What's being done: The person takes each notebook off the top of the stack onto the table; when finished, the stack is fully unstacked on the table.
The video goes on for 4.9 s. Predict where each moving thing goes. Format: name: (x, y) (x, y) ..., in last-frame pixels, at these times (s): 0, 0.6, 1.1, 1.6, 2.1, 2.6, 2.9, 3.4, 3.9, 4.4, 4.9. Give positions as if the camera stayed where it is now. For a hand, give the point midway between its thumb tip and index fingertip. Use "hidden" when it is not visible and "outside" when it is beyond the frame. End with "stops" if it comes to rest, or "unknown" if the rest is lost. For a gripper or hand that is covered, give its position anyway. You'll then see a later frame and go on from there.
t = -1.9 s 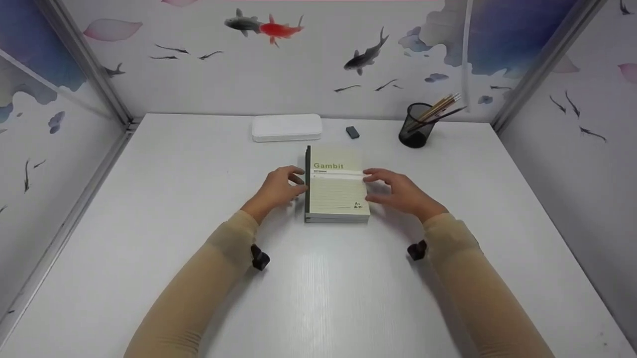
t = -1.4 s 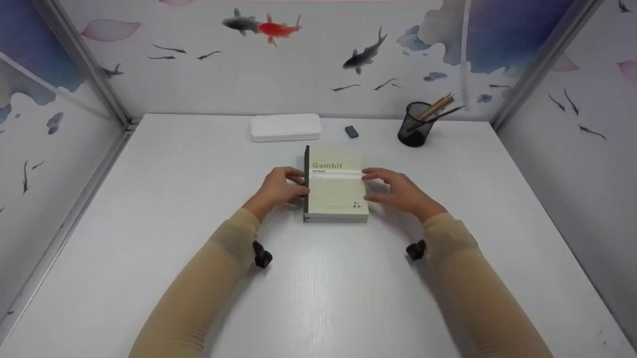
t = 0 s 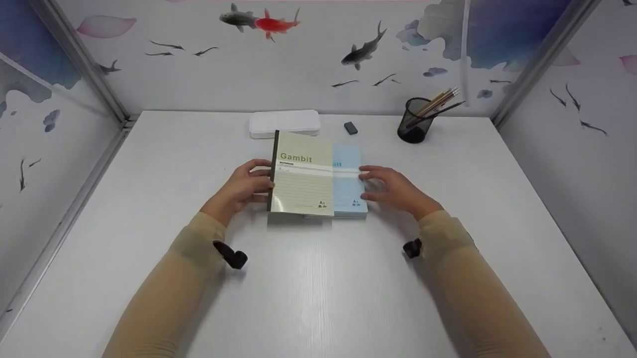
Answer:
beige Gambit notebook: (303, 173) (258, 176) (258, 179) stops
blue Gambit notebook: (340, 179) (340, 179) (340, 179) (340, 179) (340, 179) (340, 179) (340, 179) (334, 179) (333, 178) (332, 176) (326, 177)
left hand: (278, 175) (236, 178) (239, 181) (243, 190) (250, 185) (296, 183) (308, 182) (311, 184) (309, 185) (309, 181) (304, 180)

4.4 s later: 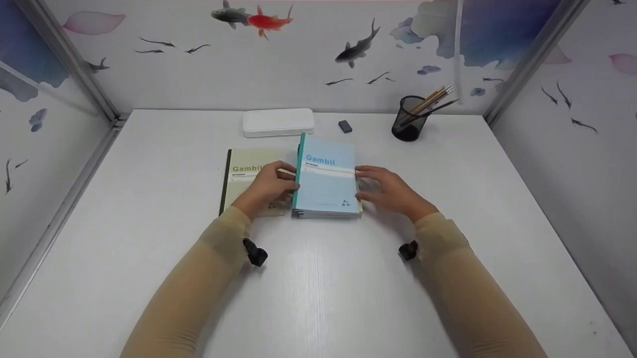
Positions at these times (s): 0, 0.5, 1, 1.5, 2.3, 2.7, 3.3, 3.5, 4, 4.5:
blue Gambit notebook: (326, 175) (321, 176) (303, 178) (252, 173) (179, 174) (181, 177) stops
left hand: (303, 180) (299, 179) (279, 181) (225, 181) (154, 182) (155, 181) (162, 193) (162, 196) (192, 180) (260, 182)

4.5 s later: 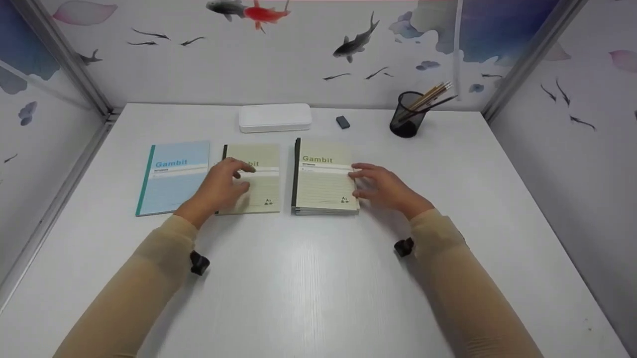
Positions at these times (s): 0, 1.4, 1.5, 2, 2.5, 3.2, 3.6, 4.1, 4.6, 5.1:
beige Gambit notebook: (325, 174) (325, 174) (325, 174) (326, 175) (331, 175) (350, 173) (375, 168) (394, 171) (392, 178) (391, 180)
left hand: (257, 178) (301, 188) stops
right hand: (356, 186) (354, 170) (354, 172) (355, 173) (360, 175) (381, 168) (406, 166) (424, 167) (419, 172) (413, 181)

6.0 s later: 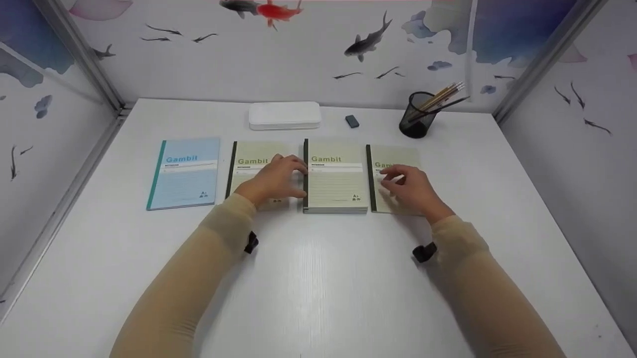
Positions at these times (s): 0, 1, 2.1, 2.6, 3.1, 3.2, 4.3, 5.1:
beige Gambit notebook: (335, 174) (337, 175) (341, 176) (355, 181) (374, 174) (379, 171) (466, 176) (465, 183)
right hand: (385, 179) (363, 175) (373, 174) (387, 175) (405, 170) (412, 170) (496, 174) (489, 184)

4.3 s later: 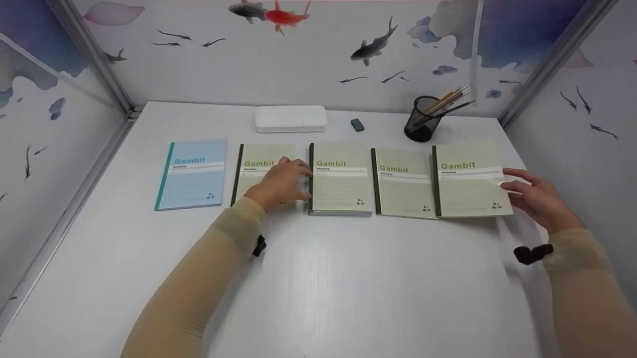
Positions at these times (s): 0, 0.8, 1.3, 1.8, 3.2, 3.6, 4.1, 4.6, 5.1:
beige Gambit notebook: (340, 177) (340, 177) (340, 177) (340, 177) (340, 177) (340, 177) (345, 177) (348, 178) (353, 185)
right hand: (501, 178) (495, 189) (492, 194) (473, 182) (372, 173) (367, 175) (368, 177) (375, 174) (384, 181)

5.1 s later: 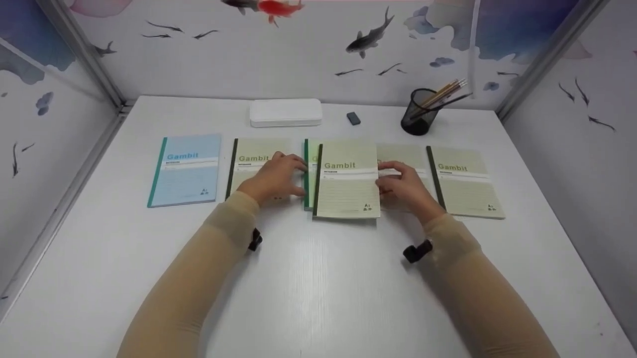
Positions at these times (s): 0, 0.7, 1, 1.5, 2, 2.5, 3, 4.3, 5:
beige Gambit notebook: (347, 180) (351, 207) (351, 223) (349, 254) (344, 259) stops
right hand: (381, 176) (386, 202) (386, 216) (382, 242) (379, 250) (375, 253) (373, 257) (368, 175) (363, 170)

